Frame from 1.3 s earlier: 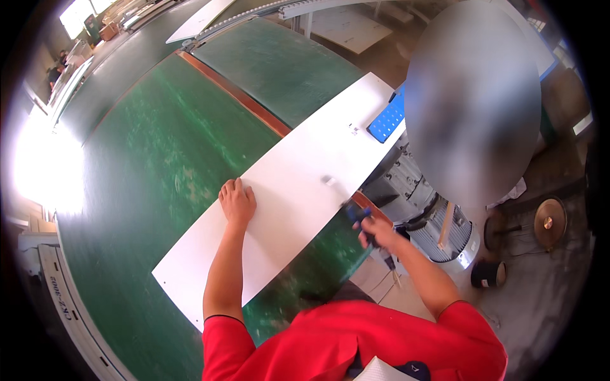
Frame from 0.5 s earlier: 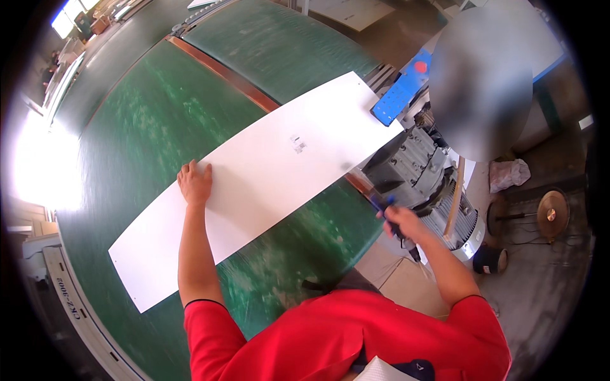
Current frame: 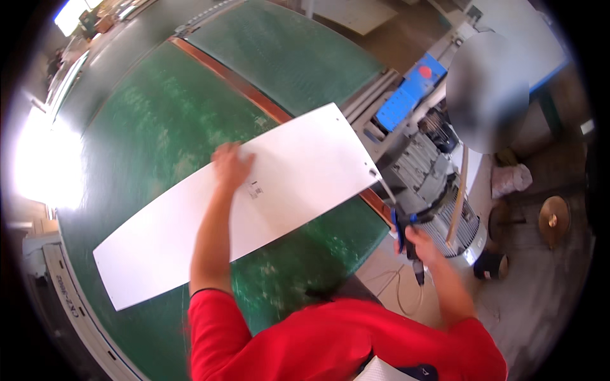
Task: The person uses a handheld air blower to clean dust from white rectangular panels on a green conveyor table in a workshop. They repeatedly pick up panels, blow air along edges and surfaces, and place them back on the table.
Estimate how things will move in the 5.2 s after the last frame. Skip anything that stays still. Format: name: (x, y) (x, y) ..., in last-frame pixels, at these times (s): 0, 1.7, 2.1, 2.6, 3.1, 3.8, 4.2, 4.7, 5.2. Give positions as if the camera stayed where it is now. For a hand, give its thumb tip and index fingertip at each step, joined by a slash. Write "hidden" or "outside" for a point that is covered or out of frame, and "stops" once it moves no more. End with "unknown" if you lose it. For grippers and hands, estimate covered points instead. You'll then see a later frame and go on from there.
black and blue air blow gun: (402, 227) (304, 261) (311, 261) (329, 268) (329, 271) (328, 272) (327, 271) (324, 271) (328, 267)
long white panel: (238, 204) (69, 327) (33, 246) stops
left hand: (252, 155)/(238, 144) (179, 331)/(164, 329) (189, 282)/(175, 279) (192, 239)/(178, 233) (201, 231)/(187, 224) (204, 227)/(189, 220) unknown
right hand: (407, 227)/(396, 232) (314, 268)/(307, 266) (317, 269)/(309, 270) (334, 279)/(325, 277) (335, 279)/(331, 292) (333, 282)/(330, 293) (332, 281)/(331, 293) (329, 281)/(329, 292) (334, 277)/(332, 288)

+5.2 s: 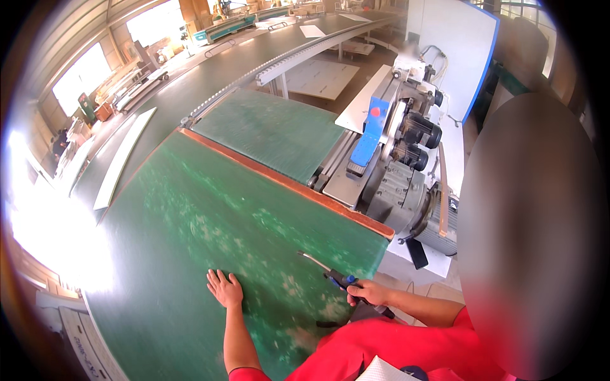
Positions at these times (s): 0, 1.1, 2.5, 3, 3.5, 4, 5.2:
black and blue air blow gun: (341, 280) (381, 206) (362, 234) (390, 196) (393, 196) (399, 203) (388, 254)
long white panel: (364, 101) (364, 101) (323, 187) (308, 206) (299, 210) (288, 212) (226, 268)
right hand: (348, 287)/(350, 299) (381, 205)/(379, 216) (361, 235)/(362, 243) (390, 197)/(388, 206) (393, 197)/(391, 206) (399, 204)/(394, 213) (392, 256)/(385, 261)

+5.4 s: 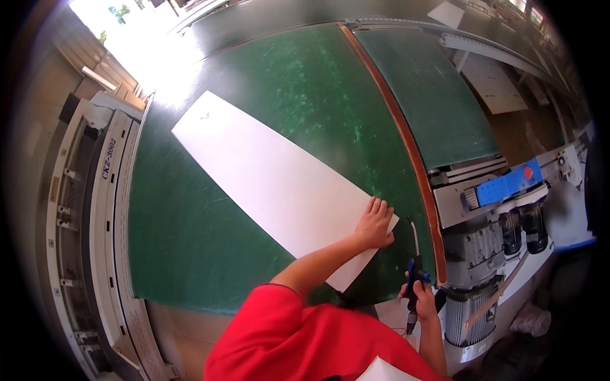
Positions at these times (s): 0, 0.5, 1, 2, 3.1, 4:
black and blue air blow gun: (416, 276) (355, 257) (361, 264) (344, 286) (329, 296) (338, 275)
long white panel: (276, 185) (183, 179) (406, 2) stops
left hand: (390, 233)/(390, 208) (282, 268)/(283, 246) (207, 231)/(196, 228) (278, 185)/(268, 173) (291, 186)/(292, 171) (263, 184)/(278, 167)
right hand: (419, 278)/(408, 275) (357, 266)/(350, 265) (361, 273)/(354, 269) (345, 296)/(342, 300) (332, 312)/(335, 305) (342, 288)/(353, 277)

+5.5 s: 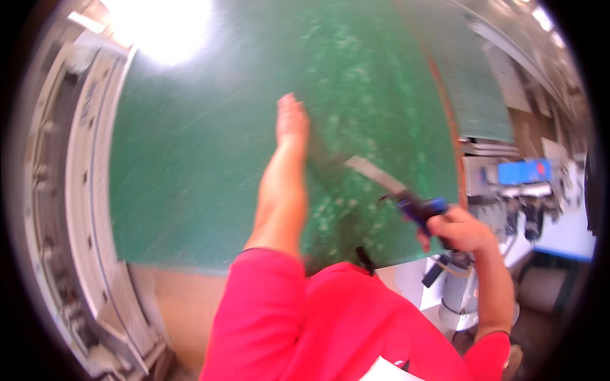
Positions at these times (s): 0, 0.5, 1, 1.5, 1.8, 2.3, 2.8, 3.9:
black and blue air blow gun: (419, 210) (396, 245) (373, 251) (377, 249) (378, 249) (378, 248) (400, 254) (461, 241)
left hand: (298, 119)/(297, 101) (287, 118)/(277, 105) (299, 123)/(288, 109) (301, 120)/(291, 106) (302, 121)/(292, 107) (303, 121)/(293, 107) (307, 138)/(296, 122) (325, 215)/(316, 193)
right hand: (427, 221)/(422, 235) (405, 252)/(384, 255) (380, 255)/(364, 261) (383, 257)/(368, 260) (384, 256)/(369, 260) (383, 255)/(370, 260) (405, 261)/(390, 260) (465, 238)/(450, 239)

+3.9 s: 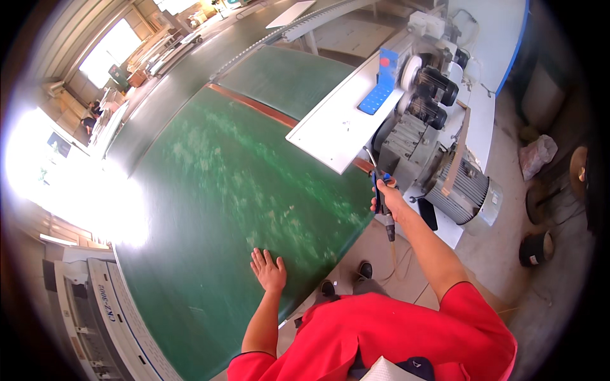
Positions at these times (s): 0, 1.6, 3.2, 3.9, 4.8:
black and blue air blow gun: (380, 184) (364, 266) (293, 318) (266, 347) (341, 341)
long white grooved panel: (347, 114) (297, 170) (235, 298) (219, 357) (195, 328)
left hand: (279, 259)/(264, 251) (232, 216)/(223, 209) (206, 344)/(197, 339) outside outside/(256, 378)
right hand: (378, 179)/(373, 191) (361, 273)/(358, 274) (286, 331)/(293, 325) (269, 354)/(274, 354) (338, 349)/(337, 350)

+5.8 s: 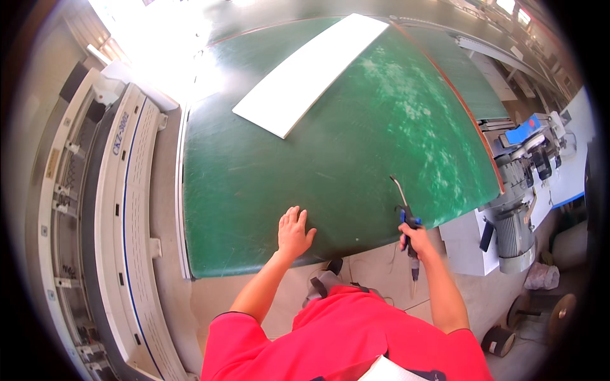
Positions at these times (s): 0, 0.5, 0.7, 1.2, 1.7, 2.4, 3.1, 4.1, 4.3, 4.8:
black and blue air blow gun: (408, 221) (429, 239) (438, 230) (464, 228) (463, 236) (449, 233) (448, 229) (446, 228) (442, 227) (440, 227)
left hand: (313, 229)/(304, 211) (317, 180)/(303, 167) (335, 187)/(320, 175) (381, 200)/(367, 187) (391, 171)/(378, 157) (387, 157)/(376, 144) (386, 150)/(376, 138) (386, 145)/(375, 133) unknown
right hand: (402, 224)/(400, 230) (428, 242)/(420, 244) (438, 232)/(429, 235) (465, 227)/(455, 231) (464, 238)/(455, 241) (449, 235)/(439, 240) (447, 233)/(440, 239) (444, 232)/(439, 242) (442, 232)/(436, 242) (439, 230)/(434, 241)

